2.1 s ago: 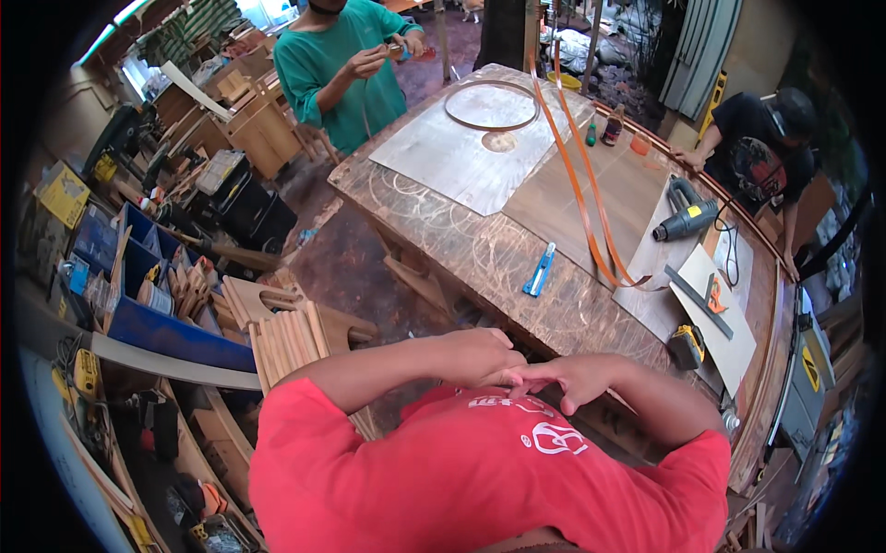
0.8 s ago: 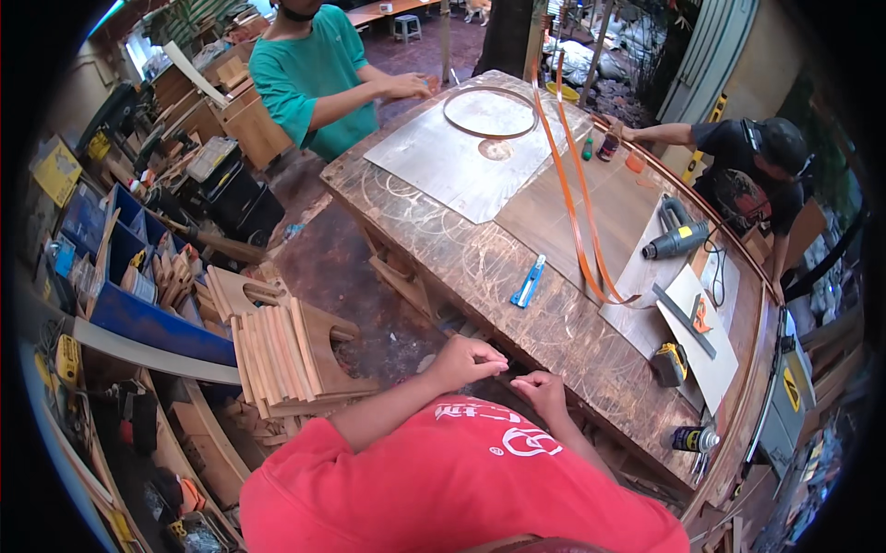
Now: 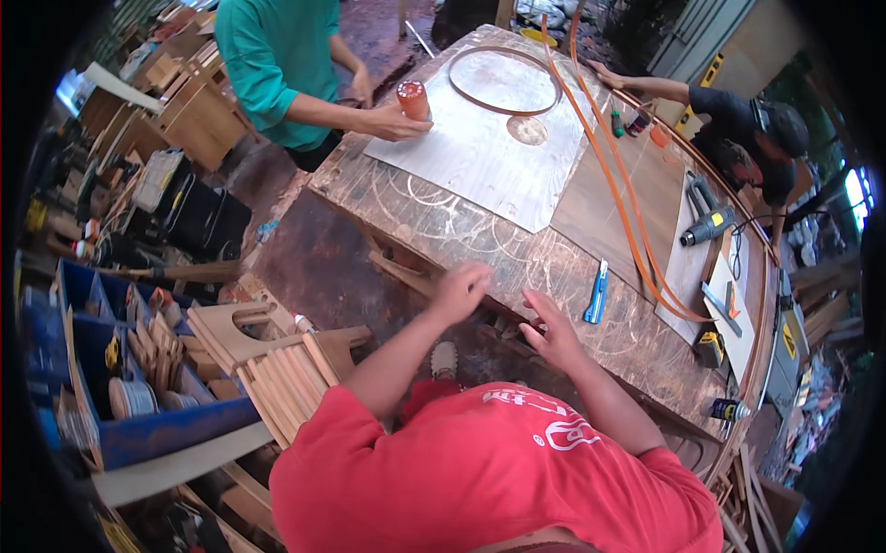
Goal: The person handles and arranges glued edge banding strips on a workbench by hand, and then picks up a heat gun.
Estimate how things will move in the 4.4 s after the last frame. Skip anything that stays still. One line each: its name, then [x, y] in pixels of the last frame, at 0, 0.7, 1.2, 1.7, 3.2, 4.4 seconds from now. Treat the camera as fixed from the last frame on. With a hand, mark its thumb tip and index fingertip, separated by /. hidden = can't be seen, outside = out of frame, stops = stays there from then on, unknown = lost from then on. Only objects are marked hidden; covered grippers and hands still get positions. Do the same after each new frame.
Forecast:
orange edge banding strip: [402, 65] [402, 65] [402, 65] [402, 65] hidden [445, 106]
left hand: [488, 284]/[492, 273] [471, 239]/[472, 227] [461, 244]/[460, 234] [470, 239]/[469, 229] stops
right hand: [527, 323]/[526, 287] [478, 210]/[473, 212] [474, 223]/[478, 208] [480, 215]/[482, 201] [447, 170]/[453, 158] [442, 144]/[449, 137]

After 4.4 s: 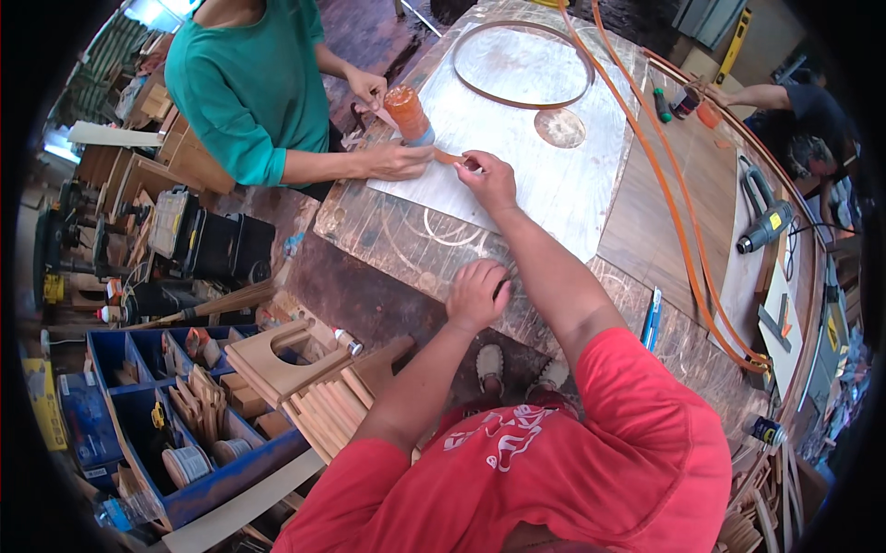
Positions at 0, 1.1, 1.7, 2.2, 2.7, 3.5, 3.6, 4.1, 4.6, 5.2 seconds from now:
orange edge banding strip: [446, 158] [478, 169] [524, 196] [639, 294] [736, 468] [732, 462] [734, 468] [739, 490] [747, 511] [750, 524]
left hand: [505, 282]/[504, 269] [502, 281]/[502, 268] [501, 280]/[501, 267] [502, 276]/[500, 263] [525, 275]/[527, 263] [548, 263]/[576, 243] [543, 257]/[574, 237] [528, 230]/[557, 212] [555, 239]/[575, 229] [624, 294]/[641, 280]
right hand: [458, 163]/[466, 153] [503, 192]/[514, 177] [549, 227]/[561, 212] [635, 292]/[652, 281] [696, 383]/[715, 371] [769, 480]/[782, 460] [770, 490]/[785, 465] [780, 510]/[795, 488] [789, 514]/[803, 493] unknown

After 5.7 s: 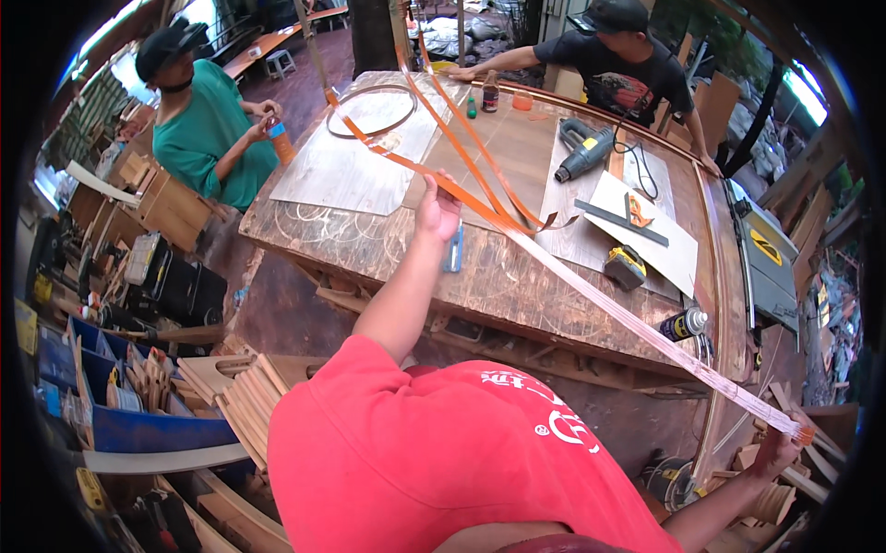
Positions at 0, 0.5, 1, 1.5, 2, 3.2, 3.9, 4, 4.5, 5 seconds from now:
orange edge banding strip: [523, 241] [483, 178] [454, 155] [451, 136] [452, 142] [444, 158] [419, 121] [420, 122] [433, 143] [434, 138]
left hand: [423, 173]/[441, 168] [419, 121]/[434, 121] [418, 105]/[432, 106] [429, 104]/[444, 105] [422, 110]/[437, 110] [425, 110]/[430, 122] [413, 132]/[417, 143] [409, 139]/[414, 149] [406, 157]/[413, 165] [398, 174]/[403, 180]
right hand: [787, 435]/[794, 410] [755, 415]/[768, 394] [691, 375]/[720, 366] [650, 320]/[687, 319] [613, 252]/[654, 258] [531, 182]/[548, 174] [522, 190]/[537, 183] [521, 189]/[534, 183] [520, 218]/[530, 210] [508, 211]/[522, 204]

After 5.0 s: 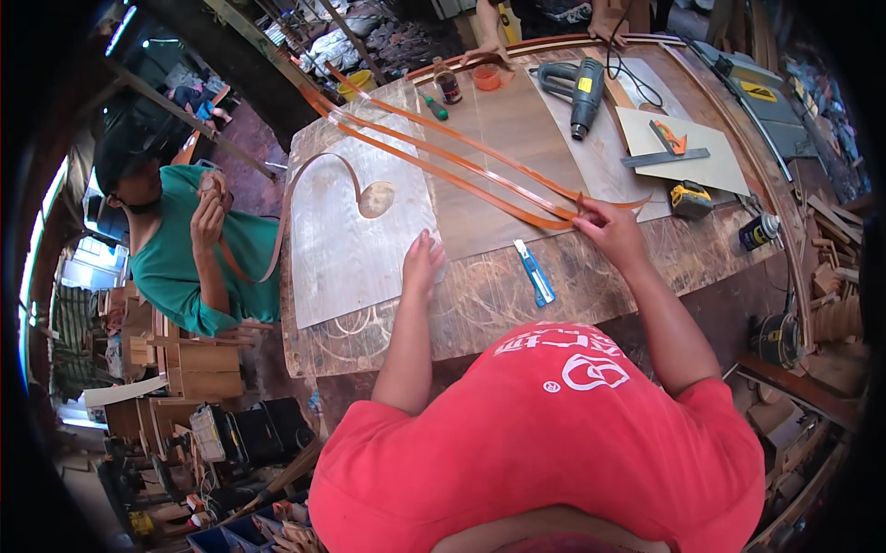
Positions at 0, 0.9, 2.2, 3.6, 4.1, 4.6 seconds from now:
orange edge banding strip: [435, 170] [458, 175] [453, 181] stops
orange edge banding strip: [284, 214] [284, 214] [284, 214] [284, 214] [284, 214] [349, 273]
left hand: [421, 231]/[425, 229] [446, 248]/[445, 246] [465, 367]/[463, 357] [413, 319]/[400, 309] stops
right hand: [579, 218]/[584, 200] [596, 251]/[619, 228] [584, 331]/[583, 294] [396, 270]/[386, 241] [364, 275]/[354, 249] [352, 271]/[352, 261]

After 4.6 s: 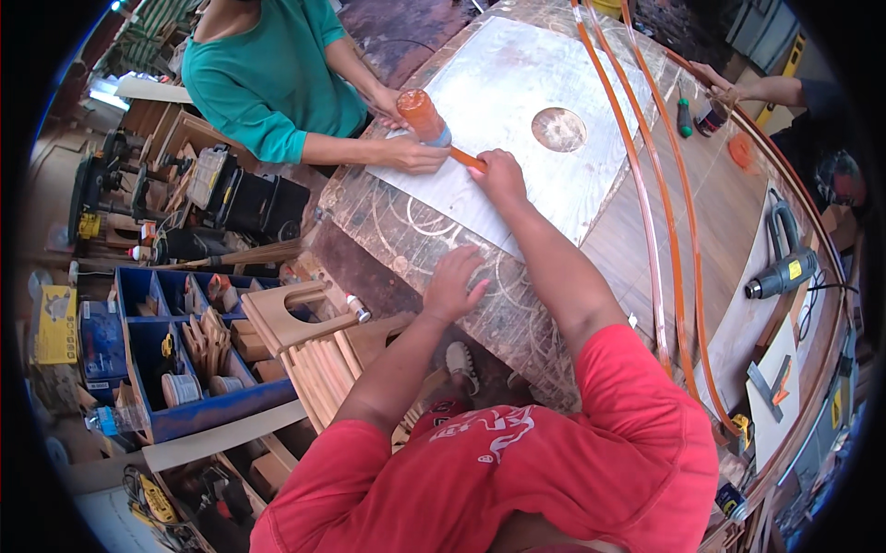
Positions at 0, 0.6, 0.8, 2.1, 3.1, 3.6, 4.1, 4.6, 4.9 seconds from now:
orange edge banding strip: [464, 159] [466, 169] [463, 172] [422, 177] outside outside outside outside outside
left hand: [484, 279]/[481, 257] [485, 278]/[480, 256] [485, 276]/[479, 255] [527, 208]/[545, 200] [644, 385]/[663, 374] [664, 433]/[682, 423] [680, 499]/[706, 484] [561, 309]/[604, 295] [562, 284]/[588, 270]
right hand: [472, 167]/[480, 157] [485, 171]/[494, 161] [490, 171]/[499, 161] [597, 268]/[610, 256] [691, 462]/[707, 449] [696, 496]/[711, 485] [705, 536]/[718, 530] outside outside

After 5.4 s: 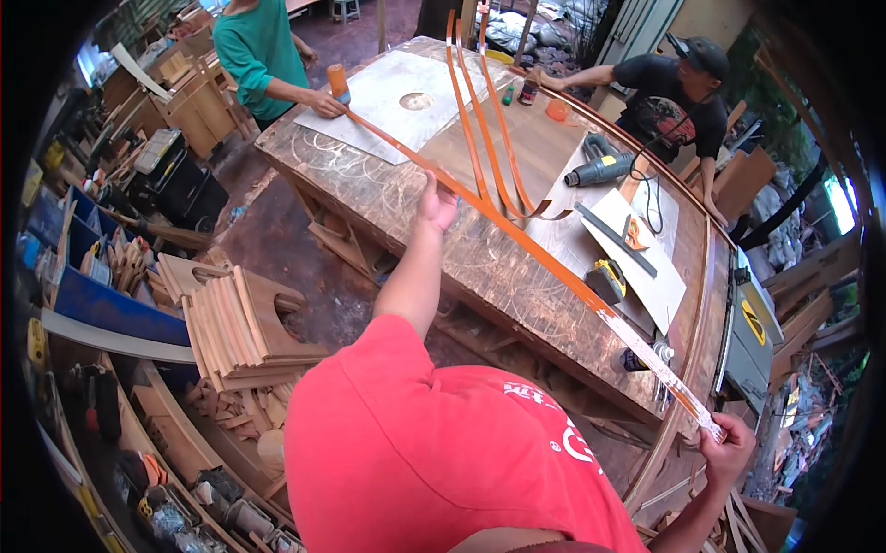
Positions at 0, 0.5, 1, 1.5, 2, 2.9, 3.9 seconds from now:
orange edge banding strip: [523, 241] [550, 266] [556, 273] [510, 194] [450, 134] [443, 117] [442, 116]
left hand: [424, 169]/[440, 164] [449, 186]/[463, 184] [461, 180]/[477, 182] [447, 119]/[462, 121] [437, 97]/[445, 103] [444, 89]/[443, 99] [401, 128]/[406, 133]
right hand: [703, 428]/[714, 417] [722, 446]/[732, 434] [704, 469]/[714, 458] [653, 424]/[665, 412] [526, 290]/[544, 283] [484, 222]/[498, 216] [473, 242]/[489, 241]

